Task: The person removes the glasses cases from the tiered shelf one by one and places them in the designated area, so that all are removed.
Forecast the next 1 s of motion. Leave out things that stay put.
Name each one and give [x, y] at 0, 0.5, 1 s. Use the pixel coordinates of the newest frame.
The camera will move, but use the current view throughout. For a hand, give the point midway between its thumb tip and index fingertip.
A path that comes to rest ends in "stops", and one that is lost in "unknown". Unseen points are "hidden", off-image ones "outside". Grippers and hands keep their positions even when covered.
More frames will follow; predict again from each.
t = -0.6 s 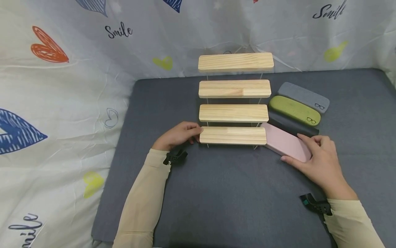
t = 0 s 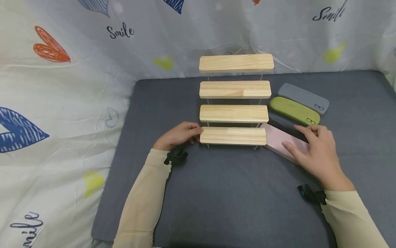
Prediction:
right hand: [289, 136] [277, 117] [264, 106]

